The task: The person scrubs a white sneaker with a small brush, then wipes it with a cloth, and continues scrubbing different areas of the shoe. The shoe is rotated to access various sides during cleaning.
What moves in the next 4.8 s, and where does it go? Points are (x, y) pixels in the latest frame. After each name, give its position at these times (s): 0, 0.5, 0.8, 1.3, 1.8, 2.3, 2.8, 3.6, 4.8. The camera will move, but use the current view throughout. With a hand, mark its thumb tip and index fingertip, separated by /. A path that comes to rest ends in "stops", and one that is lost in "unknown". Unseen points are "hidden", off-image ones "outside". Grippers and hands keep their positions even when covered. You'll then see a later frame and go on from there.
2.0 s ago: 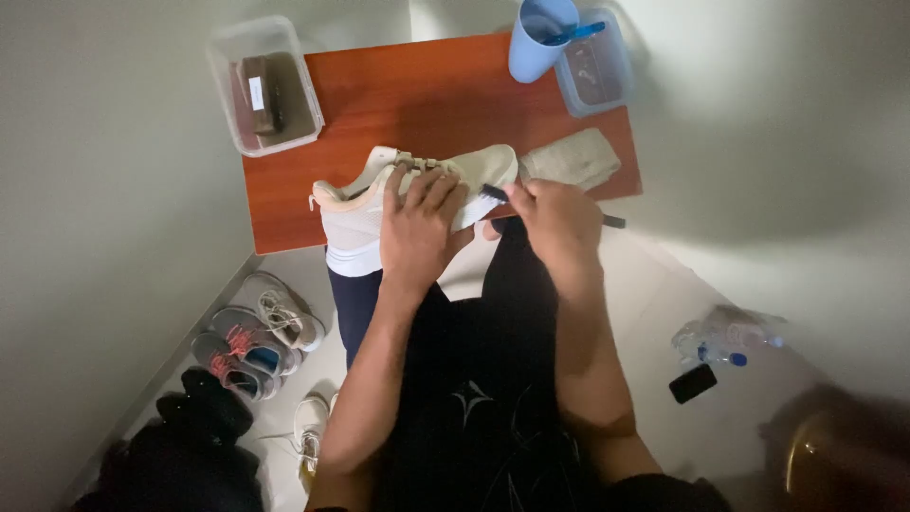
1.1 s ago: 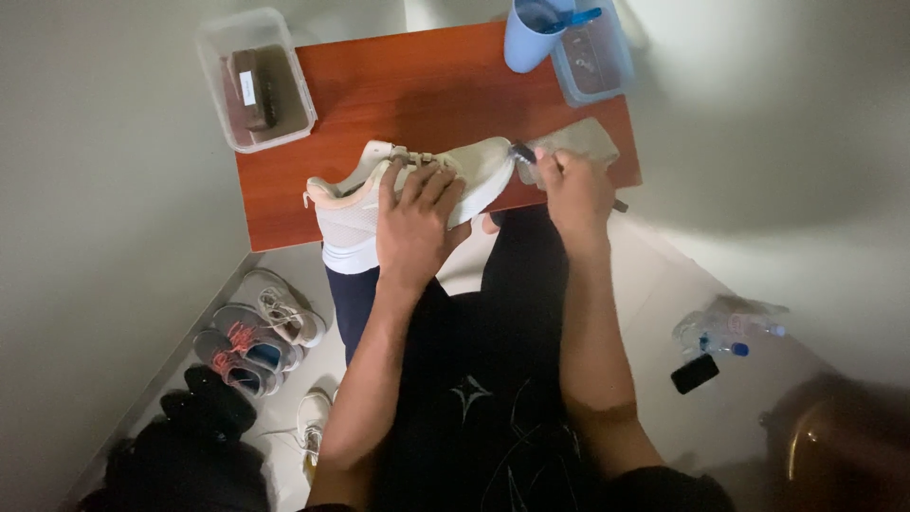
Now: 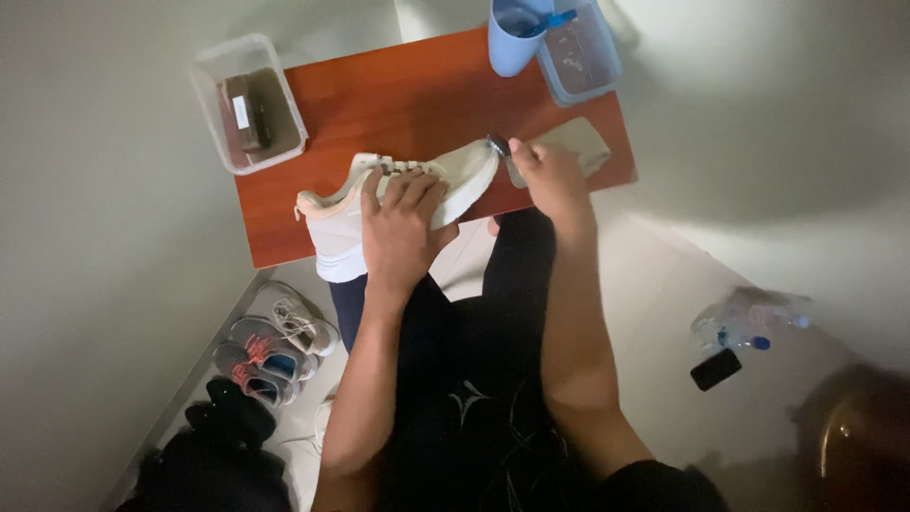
small black brush: (539, 172) (534, 185) (524, 187) (532, 189) (522, 205) (534, 198) (532, 195) (539, 168) (521, 195)
right hand: (514, 141)/(525, 172) (491, 163)/(517, 196) (487, 162)/(505, 201) (494, 160)/(512, 195) (479, 188)/(498, 225) (493, 176)/(516, 208) (491, 175)/(514, 211) (513, 131)/(531, 170) (486, 175)/(512, 207)

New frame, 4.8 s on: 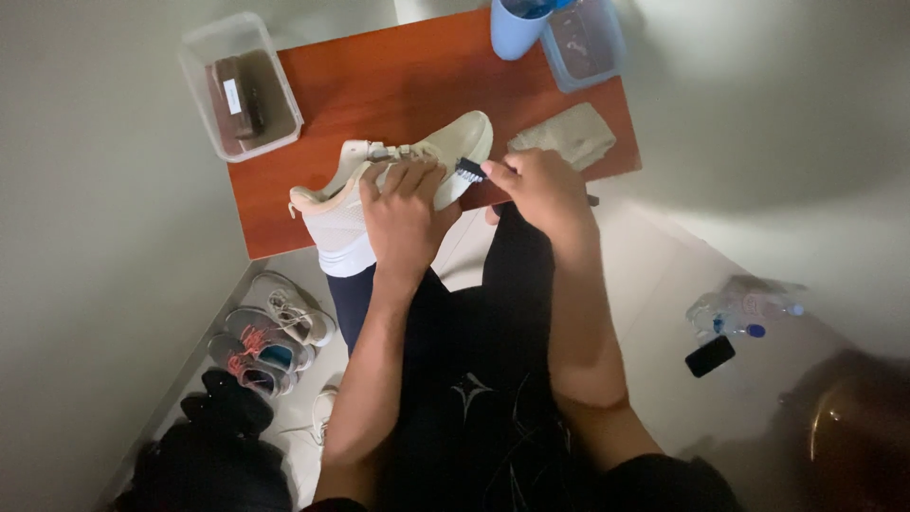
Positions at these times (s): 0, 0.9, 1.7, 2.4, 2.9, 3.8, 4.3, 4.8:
small black brush: (525, 185) (535, 180) (529, 188) (538, 167) (509, 205) (541, 166) (514, 204) (534, 178)
right hand: (488, 164)/(515, 197) (499, 153)/(513, 187) (489, 156)/(517, 193) (500, 137)/(521, 168) (466, 181)/(487, 216) (508, 137)/(526, 160) (474, 180)/(500, 218) (504, 147)/(527, 181)

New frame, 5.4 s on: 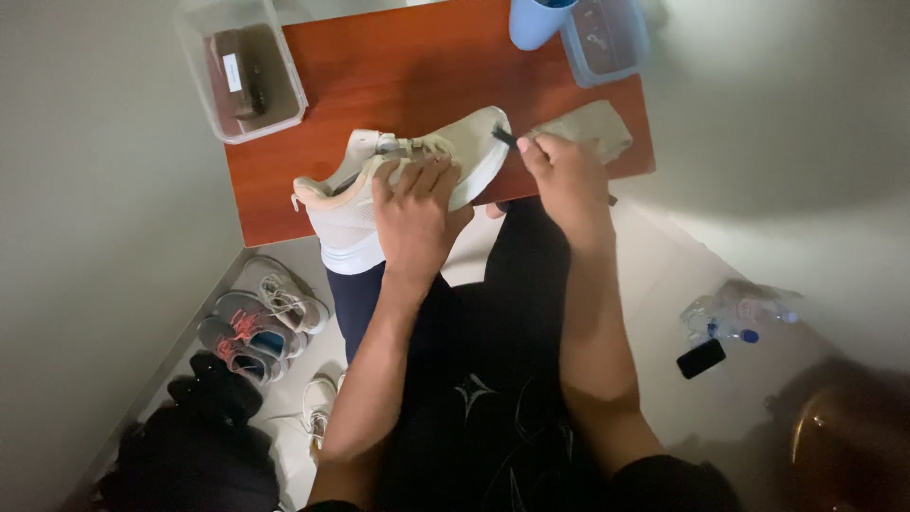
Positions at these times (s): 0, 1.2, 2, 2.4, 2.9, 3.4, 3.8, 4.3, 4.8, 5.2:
small black brush: (553, 166) (538, 195) (552, 166) (529, 201) (554, 175) (552, 168) (531, 200) (549, 181) (551, 166) (554, 166)
right hand: (520, 139)/(538, 171) (499, 175)/(522, 203) (515, 142)/(530, 155) (489, 181)/(506, 211) (519, 148)/(541, 174) (522, 137)/(533, 161) (489, 181)/(511, 208) (517, 153)/(531, 182) (516, 149)/(533, 160) (518, 152)/(537, 176)

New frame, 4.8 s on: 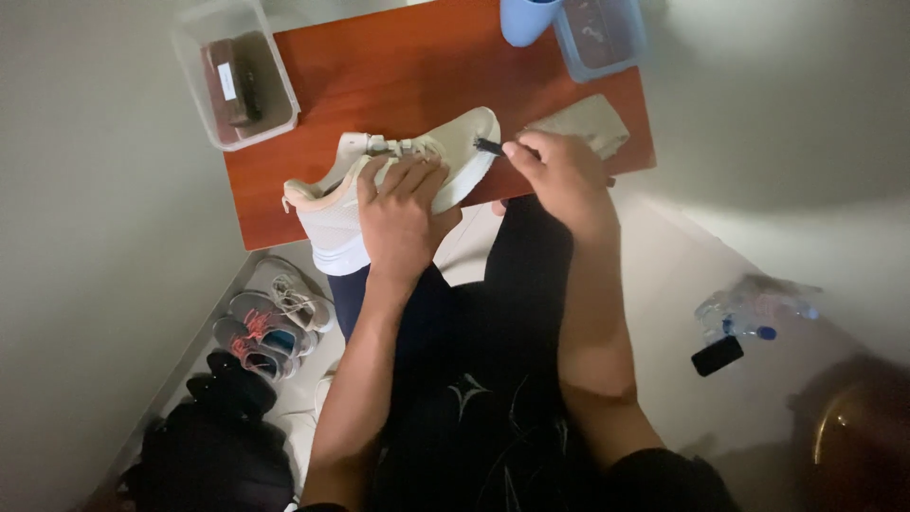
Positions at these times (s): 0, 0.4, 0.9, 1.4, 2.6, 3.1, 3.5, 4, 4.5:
white sneaker: (385, 189) (387, 191) (387, 192) (386, 188) (370, 172) (371, 163) stops
small black brush: (542, 162) (545, 163) (554, 168) (525, 180) (577, 72) outside outside outside outside
left hand: (459, 197)/(446, 169) (456, 200)/(448, 175) (451, 200)/(450, 174) (455, 198)/(446, 172) (458, 120)/(429, 84) (575, 147)/(571, 124) (562, 170)/(558, 126) (549, 157)/(545, 121) (567, 171)/(552, 118)
right hand: (505, 146)/(526, 156) (507, 149)/(530, 172) (514, 152)/(545, 179) (479, 169)/(503, 195) (586, 66)/(588, 75) (650, 26)/(646, 14) (621, 8)/(620, 2) (645, 40)/(660, 27) (598, 106)/(610, 102)

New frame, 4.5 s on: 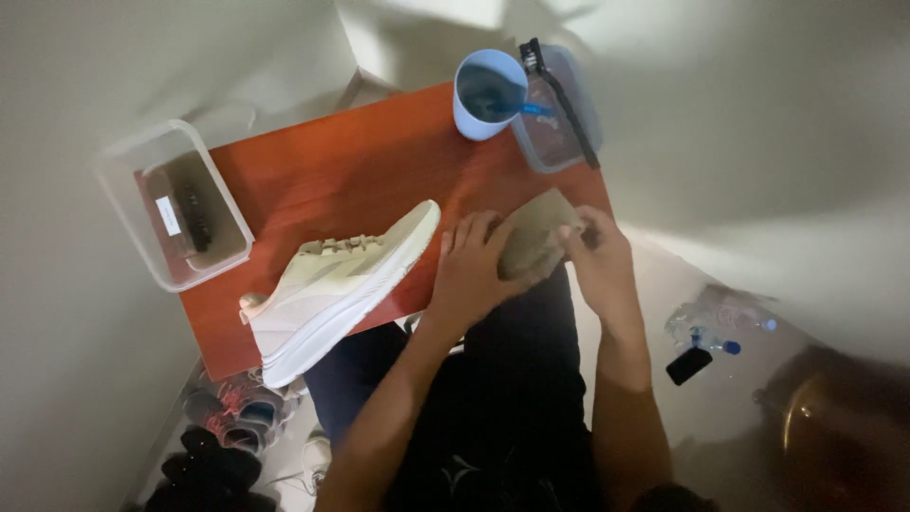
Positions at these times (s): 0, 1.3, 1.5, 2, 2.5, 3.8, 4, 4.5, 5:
white sneaker: (336, 292) (336, 292) (336, 292) (336, 292) (336, 292) (341, 290) (349, 298) (356, 308) (357, 308)
folded beige cloth: (536, 235) (500, 225) (498, 225) (486, 241) (514, 259) (527, 245) (516, 246) (498, 242) (500, 226)
left hand: (536, 277)/(516, 221) (475, 292)/(470, 290) (477, 292)/(466, 296) (471, 297)/(477, 256) (484, 264)/(489, 260) (382, 317)/(346, 269) (390, 331)/(373, 285) (400, 336)/(389, 299) (404, 337)/(392, 297)
right hand: (560, 222)/(571, 208) (484, 271)/(497, 243) (465, 265)/(481, 237) (494, 258)/(506, 248) (506, 270)/(516, 244) (517, 256)/(532, 231) (493, 258)/(508, 224) (498, 252)/(500, 218) (489, 259)/(477, 255)

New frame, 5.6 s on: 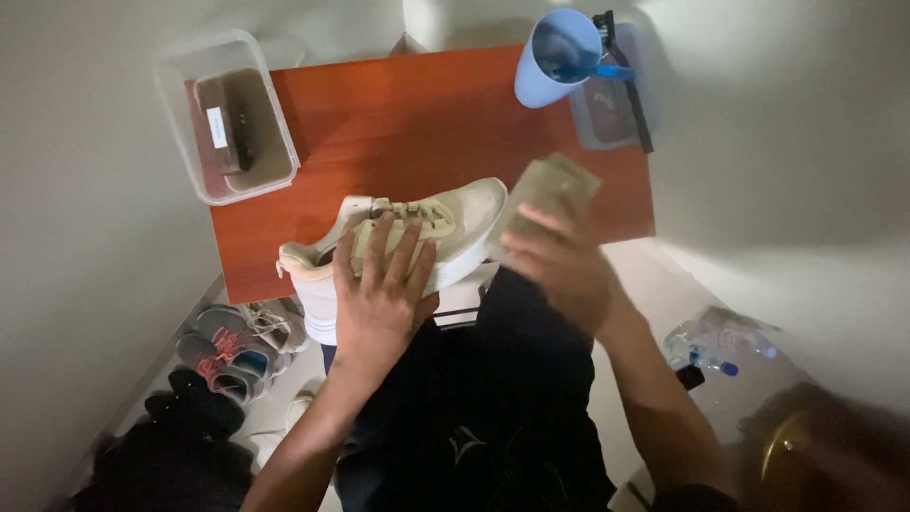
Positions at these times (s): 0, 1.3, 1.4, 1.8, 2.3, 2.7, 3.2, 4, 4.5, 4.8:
white sneaker: (390, 255) (388, 251) (389, 251) (385, 250) (384, 252) (381, 249) (384, 249) (448, 225) (465, 218) (459, 226)
folded beige cloth: (545, 208) (549, 231) (542, 227) (494, 223) (537, 185) (488, 219) (519, 182) (495, 164) stops
left hand: (436, 290)/(430, 245) (431, 283)/(426, 240) (429, 281)/(425, 240) (427, 281)/(423, 239) (426, 277)/(423, 240) (425, 276)/(422, 237) (426, 279)/(424, 239) (452, 291)/(437, 251) (465, 277)/(443, 235) (477, 280)/(459, 243)
right hand: (517, 262)/(507, 257) (537, 258)/(522, 259) (526, 266)/(512, 260) (473, 280)/(461, 278) (534, 199)/(522, 191) (472, 262)/(454, 264) (522, 194)/(518, 164) (537, 185)/(542, 133) (581, 323)/(574, 158) (503, 300)/(568, 149)

